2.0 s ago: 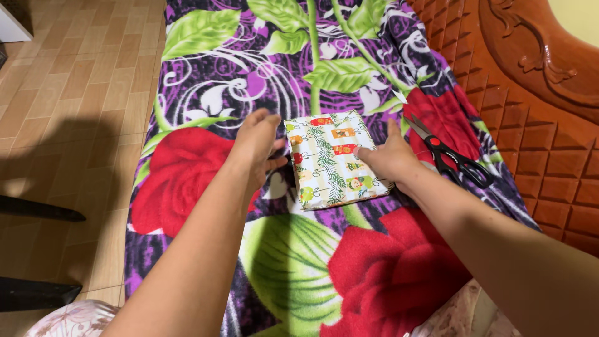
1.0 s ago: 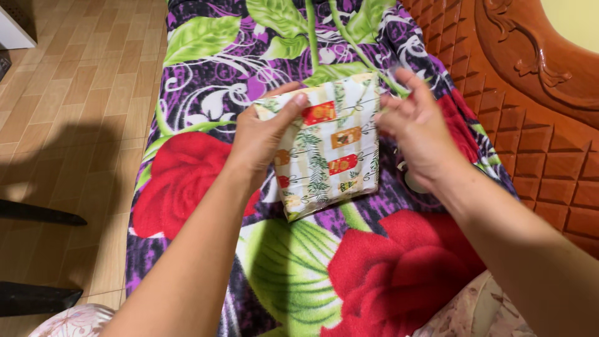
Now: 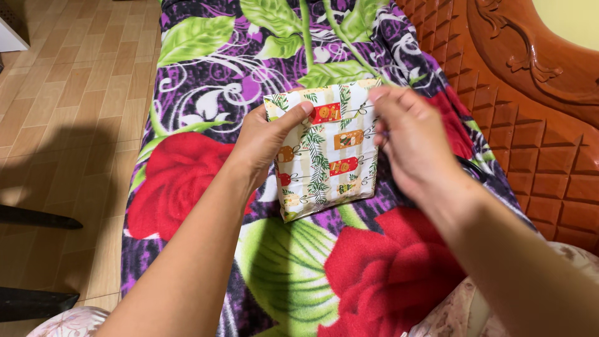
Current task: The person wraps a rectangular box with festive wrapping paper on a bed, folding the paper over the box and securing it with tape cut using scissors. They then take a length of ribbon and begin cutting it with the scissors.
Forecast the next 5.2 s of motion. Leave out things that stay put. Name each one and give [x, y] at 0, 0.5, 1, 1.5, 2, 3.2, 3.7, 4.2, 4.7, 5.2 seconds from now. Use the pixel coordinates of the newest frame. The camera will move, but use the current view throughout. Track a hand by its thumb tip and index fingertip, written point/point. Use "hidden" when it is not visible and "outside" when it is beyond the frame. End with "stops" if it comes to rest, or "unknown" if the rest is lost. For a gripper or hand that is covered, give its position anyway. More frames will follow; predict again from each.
gift-wrapped box: [325, 148] [324, 149] [324, 151] [325, 153] [324, 152] [330, 163] [331, 158] [337, 148] stops
left hand: [308, 106]/[305, 109] [309, 109]/[304, 109] [312, 113]/[308, 110] [314, 114]/[310, 96] [310, 114]/[307, 95] [275, 31]/[315, 38] [324, 106]/[293, 43] [330, 114]/[307, 45] [324, 107]/[292, 46] [321, 103]/[294, 40]
right hand: [375, 100]/[373, 97] [348, 117]/[351, 129] [341, 125]/[345, 134] [339, 119]/[337, 131] [337, 127]/[344, 143] [333, 66]/[328, 71] [354, 88]/[400, 43] [346, 86]/[374, 32] [365, 81]/[362, 82] [369, 84]/[359, 86]

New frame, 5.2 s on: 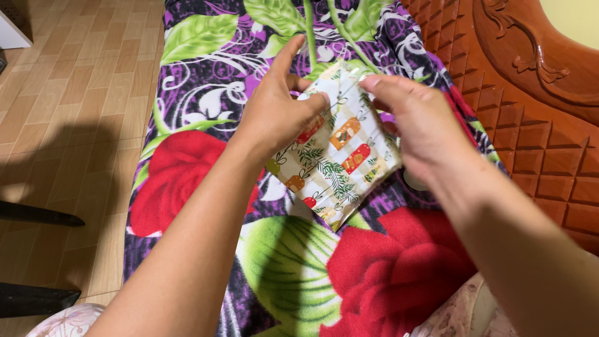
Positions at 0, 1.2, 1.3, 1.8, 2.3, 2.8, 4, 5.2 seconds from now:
gift-wrapped box: [334, 147] [332, 145] [332, 145] [332, 146] [329, 148] [328, 148] [331, 149] [290, 52]
left hand: [323, 101]/[296, 37] [304, 81]/[271, 53] [303, 80]/[273, 51] [317, 88]/[274, 52] [317, 91]/[272, 45] [311, 97]/[268, 46] [314, 122]/[306, 47] [314, 90]/[317, 75]
right hand: [372, 82]/[361, 85] [333, 104]/[328, 106] [332, 104]/[326, 105] [331, 103]/[325, 105] [322, 105]/[336, 111] [317, 102]/[352, 98] [333, 59]/[329, 65] [357, 85]/[353, 93]

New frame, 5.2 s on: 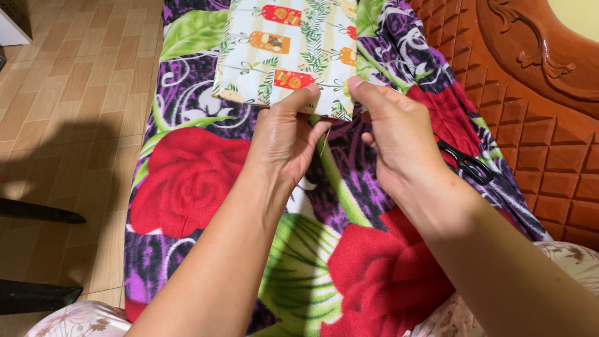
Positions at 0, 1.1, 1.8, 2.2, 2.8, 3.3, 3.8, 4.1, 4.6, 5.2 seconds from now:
gift-wrapped box: [288, 49] [299, 39] [297, 41] [295, 41] [305, 42] [327, 66] [328, 156] [329, 160] [336, 155] [336, 140]
left hand: [313, 87]/[315, 72] [323, 82]/[323, 71] [329, 77]/[320, 67] [322, 74]/[307, 61] [317, 75]/[312, 63] [309, 96]/[304, 80] [312, 102]/[297, 86] [323, 113]/[305, 100] [283, 83]/[303, 92] [284, 79]/[302, 84]
right hand: [355, 82]/[351, 90] [345, 89]/[345, 100] [347, 90]/[358, 93] [346, 98]/[341, 97] [344, 97]/[336, 106] [422, 64]/[402, 74] [351, 110]/[371, 78] [337, 110]/[366, 74] [381, 83]/[360, 83] [401, 62]/[356, 72]

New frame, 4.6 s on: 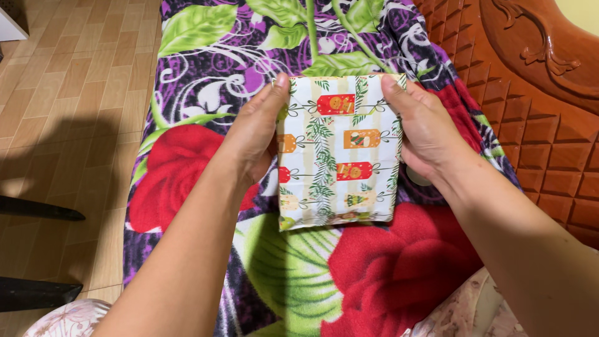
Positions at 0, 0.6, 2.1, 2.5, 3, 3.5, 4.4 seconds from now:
gift-wrapped box: [339, 152] [337, 137] [302, 152] [297, 155] [300, 152] [303, 152] [304, 154]
left hand: [285, 79]/[305, 88] [287, 75]/[304, 80] [264, 148]/[256, 167] [252, 151]/[251, 170] [254, 150]/[252, 165] [262, 148]/[261, 169] [263, 153]/[263, 168]
right hand: [384, 80]/[363, 80] [404, 58]/[359, 69] [344, 159]/[345, 175] [339, 154]/[343, 170] [341, 150]/[347, 168] [349, 150]/[353, 167] [349, 149]/[355, 165]

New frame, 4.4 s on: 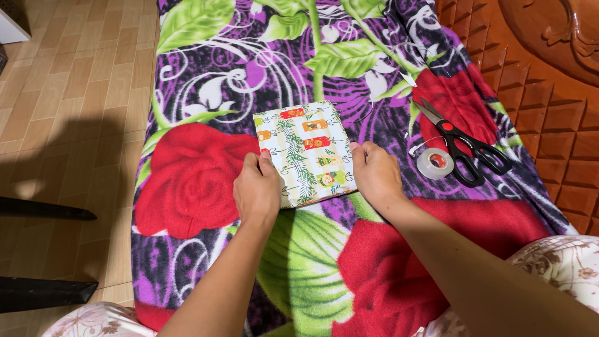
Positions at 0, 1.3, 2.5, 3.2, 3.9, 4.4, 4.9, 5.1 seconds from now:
strip of wrapping paper: hidden hidden [340, 130] [361, 146] [367, 128] [356, 91] [345, 112] [343, 108]
left hand: [264, 153]/[265, 168] [265, 140]/[244, 129] [293, 77]/[298, 75] [330, 136]/[343, 136] [338, 113]/[346, 122] [321, 81]/[381, 91] [336, 108]/[344, 101] [328, 104]/[332, 94]
right hand: [354, 144]/[361, 160] [574, 171]/[537, 169] [354, 128]/[337, 127] [389, 139]/[386, 144] [396, 132]/[390, 138] [397, 128]/[397, 108] [423, 126]/[416, 116] [454, 164]/[473, 133]

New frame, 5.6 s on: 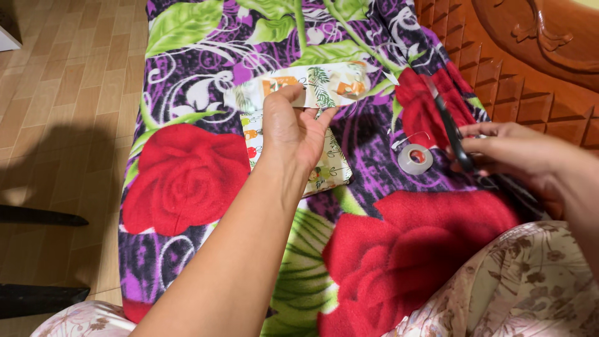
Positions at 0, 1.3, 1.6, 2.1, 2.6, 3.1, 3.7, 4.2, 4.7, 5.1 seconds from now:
strip of wrapping paper: [299, 86] [329, 64] [341, 58] [337, 57] [349, 44] [337, 72] [336, 75] [348, 82] [352, 95] [351, 98]
black-handled scissors: [449, 129] [385, 141] [389, 140] [402, 132] [398, 128] [389, 141] [392, 143] [397, 143] [399, 146] [400, 147]
left hand: [299, 86]/[307, 81] [325, 47]/[334, 45] [339, 37]/[344, 44] [372, 55]/[365, 53] [366, 38]/[356, 61] [356, 61]/[351, 65] [365, 64]/[357, 73] [374, 79]/[369, 78] [374, 95]/[366, 90] [378, 99]/[366, 94]
right hand: [460, 145]/[452, 143] [375, 176]/[376, 161] [376, 175]/[378, 162] [397, 161]/[382, 150] [384, 168]/[369, 156] [377, 174]/[369, 166] [381, 179]/[374, 164] [384, 172]/[379, 171] [383, 176]/[382, 166] [383, 174]/[380, 171]

